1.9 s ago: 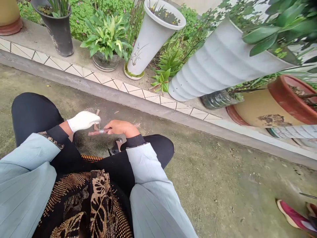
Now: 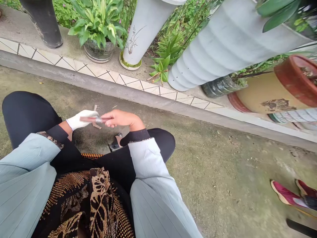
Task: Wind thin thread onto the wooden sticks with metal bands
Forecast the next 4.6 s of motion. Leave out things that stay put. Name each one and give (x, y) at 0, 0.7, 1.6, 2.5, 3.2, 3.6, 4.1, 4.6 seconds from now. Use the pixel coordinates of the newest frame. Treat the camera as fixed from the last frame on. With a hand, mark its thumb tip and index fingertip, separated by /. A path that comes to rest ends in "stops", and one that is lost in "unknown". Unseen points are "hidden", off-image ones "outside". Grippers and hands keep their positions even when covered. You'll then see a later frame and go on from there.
wooden stick with metal band: (101, 120) (108, 122) (106, 107) (106, 111) (110, 102) (108, 109) (104, 110) (108, 112)
right hand: (108, 126)/(102, 126) (113, 125)/(111, 125) (110, 113)/(110, 113) (109, 115)/(108, 117) (110, 111)/(107, 111) (111, 114)/(111, 114) (108, 118)/(103, 117) (112, 116)/(111, 116)

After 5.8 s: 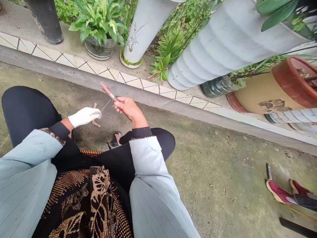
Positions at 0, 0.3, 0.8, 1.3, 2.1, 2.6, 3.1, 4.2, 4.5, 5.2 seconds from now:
wooden stick with metal band: (113, 97) (111, 114) (114, 98) (103, 127) (108, 120) (109, 101) (109, 120) (103, 115) (105, 108) (108, 103)
thin thread: (105, 106) (106, 107) (107, 109) (100, 121) (103, 114) (105, 109) hidden hidden hidden (102, 106)
left hand: (99, 115)/(100, 118) (99, 118)/(98, 120) (100, 118)/(99, 121) (97, 114)/(97, 116) (100, 120)/(99, 122) (102, 116)/(101, 121) (100, 122)/(99, 124) (98, 116)/(97, 119) (99, 122)/(97, 124) (96, 113)/(94, 116)
right hand: (115, 103)/(113, 102) (114, 117)/(114, 118) (116, 104)/(113, 103) (108, 129)/(105, 130) (113, 123)/(113, 123) (111, 109)/(108, 108) (114, 122)/(114, 122) (108, 122)/(105, 122) (109, 113)/(107, 114) (110, 107)/(107, 107)

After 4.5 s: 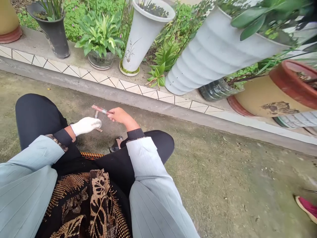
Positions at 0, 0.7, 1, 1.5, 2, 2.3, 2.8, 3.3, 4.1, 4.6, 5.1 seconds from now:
wooden stick with metal band: (105, 112) (108, 106) (114, 103) (107, 112) (109, 111) (103, 122) (107, 127) (115, 101) (105, 114) (109, 123) (111, 105)
thin thread: hidden (102, 110) (107, 111) hidden hidden hidden hidden (107, 108) (101, 118) (104, 115) (107, 111)
left hand: (99, 125)/(98, 127) (96, 116)/(95, 120) (100, 119)/(98, 121) (100, 114)/(99, 117) (99, 118)/(96, 120) (102, 121)/(101, 124) (100, 122)/(98, 124) (101, 119)/(100, 123) (100, 116)/(99, 119) (103, 118)/(103, 121) (104, 118)/(102, 122)
right hand: (109, 117)/(107, 118) (109, 110)/(107, 111) (113, 108)/(113, 108) (109, 118)/(105, 117) (111, 116)/(110, 117) (107, 128)/(105, 128) (111, 129)/(110, 130) (115, 107)/(114, 107) (107, 119)/(104, 119) (112, 125)/(112, 126) (111, 110)/(110, 111)

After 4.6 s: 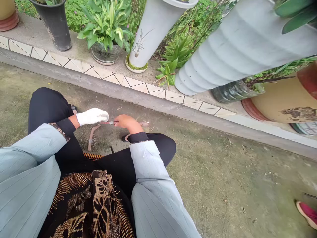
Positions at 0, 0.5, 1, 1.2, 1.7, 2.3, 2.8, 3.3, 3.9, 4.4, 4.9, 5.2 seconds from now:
wooden stick with metal band: (112, 123) (115, 104) (107, 128) (120, 103) (114, 120) (122, 103) (112, 121) (118, 114) (113, 115) (116, 118) (116, 110) (124, 104)
thin thread: (107, 115) (111, 111) (106, 122) (111, 107) (112, 109) (113, 112) hidden hidden hidden hidden (110, 114) (115, 112)
right hand: (116, 125)/(115, 126) (115, 110)/(114, 110) (111, 132)/(110, 133) (118, 107)/(117, 108) (117, 124)/(117, 125) (121, 108)/(120, 108) (113, 126)/(110, 125) (120, 118)/(119, 119) (114, 120)/(113, 120) (118, 122)/(118, 122) (116, 115)/(113, 113) (125, 108)/(124, 109)

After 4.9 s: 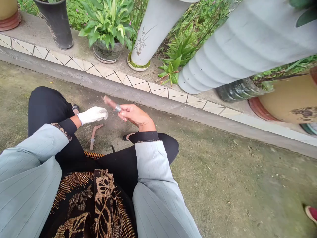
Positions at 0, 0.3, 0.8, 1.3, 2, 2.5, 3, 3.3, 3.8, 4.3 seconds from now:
wooden stick with metal band: (118, 109) (126, 103) (112, 121) (125, 109) (123, 102) (111, 129) (121, 107) (115, 127) (127, 100) (125, 102)
thin thread: (111, 113) (116, 111) (116, 113) (116, 114) (115, 110) (109, 123) (114, 114) (115, 111) (117, 106) (116, 110)
left hand: (107, 115)/(106, 119) (108, 119)/(106, 122) (103, 110)/(102, 114) (107, 122)/(106, 124) (110, 121)/(108, 126) (106, 119)/(104, 122) (109, 123)/(107, 126) (106, 120)/(105, 122) (110, 116)/(109, 121) (111, 121)/(110, 125)
right hand: (118, 114)/(115, 112) (127, 108)/(126, 108) (115, 127)/(112, 125) (125, 113)/(125, 113) (120, 105)/(121, 108) (115, 133)/(116, 133) (121, 112)/(120, 113) (119, 131)/(120, 132) (125, 103)/(125, 105) (125, 106)/(123, 107)

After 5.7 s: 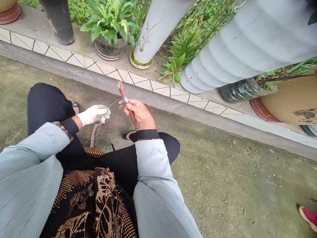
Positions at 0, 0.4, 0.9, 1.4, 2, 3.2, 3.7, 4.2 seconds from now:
wooden stick with metal band: (126, 100) (124, 100) (114, 128) (110, 107) (112, 124) (112, 115) (110, 116) (119, 112)
thin thread: (115, 102) (114, 106) (111, 122) (110, 121) (108, 120) hidden hidden hidden
left hand: (108, 112)/(110, 114) (107, 115)/(109, 118) (108, 117)/(108, 118) (109, 110)/(109, 115) (106, 115)/(106, 117) (109, 115)/(109, 111) (107, 117)/(106, 115) (109, 121)/(107, 122)
right hand: (125, 104)/(121, 104) (124, 104)/(121, 104) (118, 131)/(118, 131) (111, 112)/(109, 112) (117, 128)/(115, 128) (114, 119)/(108, 117) (108, 120)/(108, 119) (118, 114)/(119, 114)

